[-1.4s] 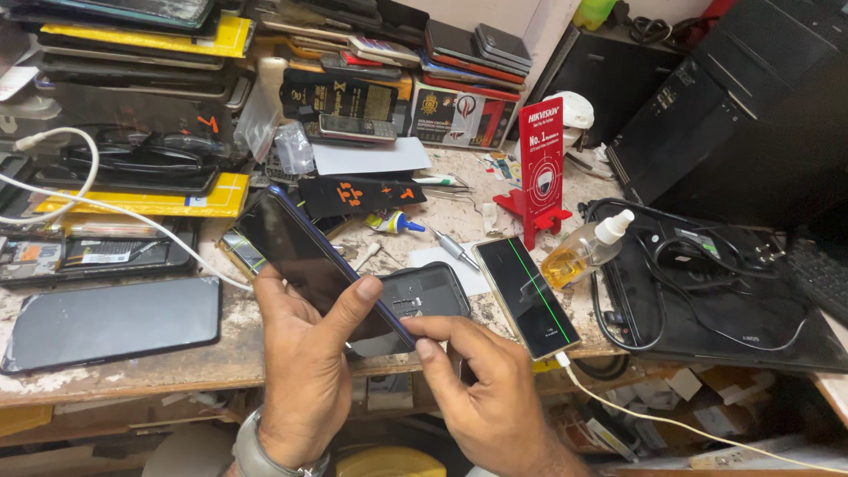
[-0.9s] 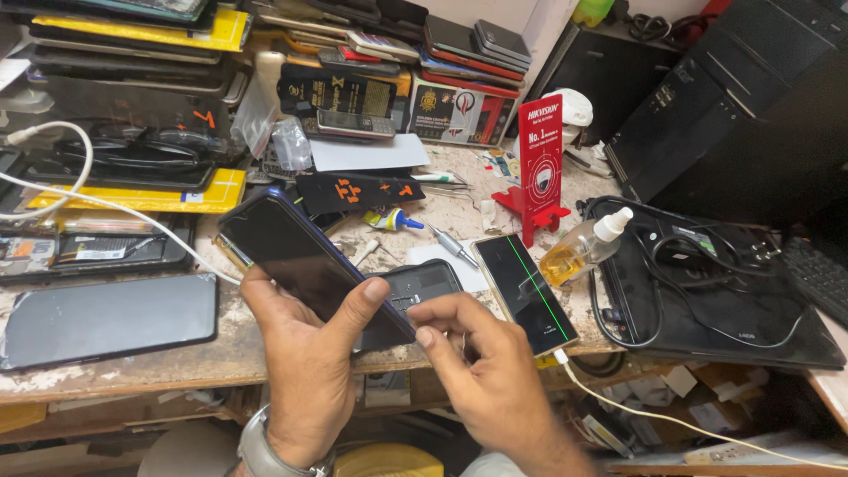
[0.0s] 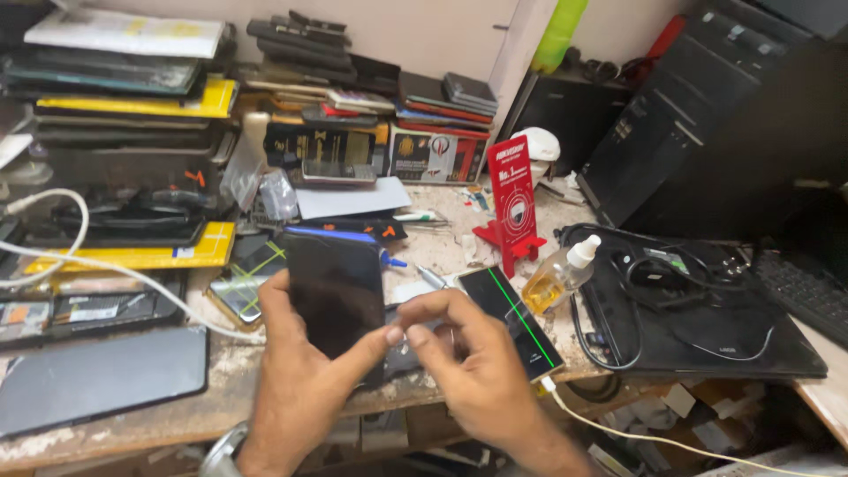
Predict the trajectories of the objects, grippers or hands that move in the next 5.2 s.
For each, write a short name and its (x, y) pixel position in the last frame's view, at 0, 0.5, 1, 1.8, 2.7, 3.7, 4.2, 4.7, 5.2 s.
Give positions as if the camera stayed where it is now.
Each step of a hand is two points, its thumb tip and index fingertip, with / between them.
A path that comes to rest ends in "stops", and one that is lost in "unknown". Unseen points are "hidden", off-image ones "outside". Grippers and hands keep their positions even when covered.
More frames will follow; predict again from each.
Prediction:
blue smartphone with black screen: (337, 302) (367, 293) (323, 318) (326, 316) (330, 310) (338, 303) (331, 306) (323, 308) (322, 307)
left hand: (389, 334)/(316, 276) (366, 328)/(305, 237) (322, 316)/(297, 278) (370, 323)/(307, 279) (374, 313)/(322, 290) (324, 293)/(321, 265) (356, 307)/(311, 269) (368, 310)/(310, 274) (373, 308)/(308, 270)
right hand: (411, 335)/(407, 312) (432, 326)/(437, 313) (398, 382)/(395, 357) (412, 357)/(417, 342) (407, 348)/(428, 339) (445, 329)/(426, 307) (429, 360)/(427, 345) (424, 361)/(422, 342) (407, 347)/(409, 337)

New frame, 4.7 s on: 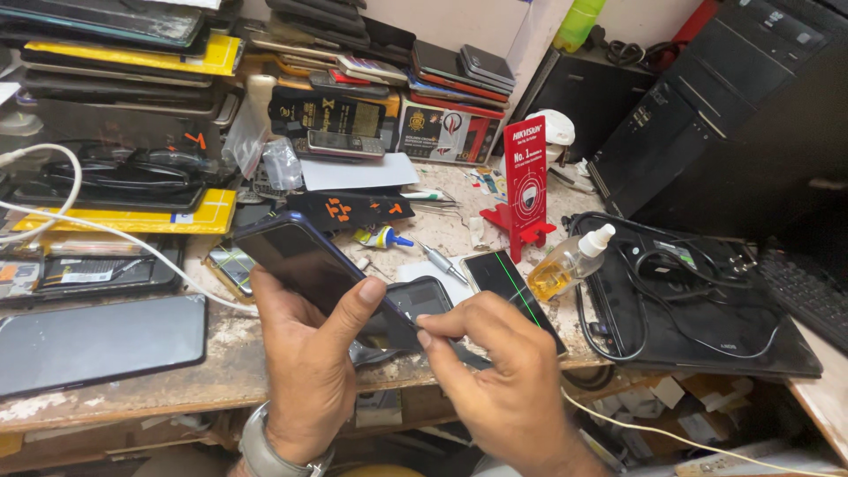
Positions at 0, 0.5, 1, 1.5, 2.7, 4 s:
left hand: (374, 286)/(315, 246) (379, 284)/(312, 241) (357, 283)/(309, 241) (358, 281)/(311, 237) (352, 269)/(306, 226) (376, 275)/(338, 240)
right hand: (429, 341)/(428, 321) (412, 326)/(416, 316) (417, 334)/(424, 322) (416, 318)/(416, 305) (448, 289)/(450, 277) (402, 295)/(422, 257)

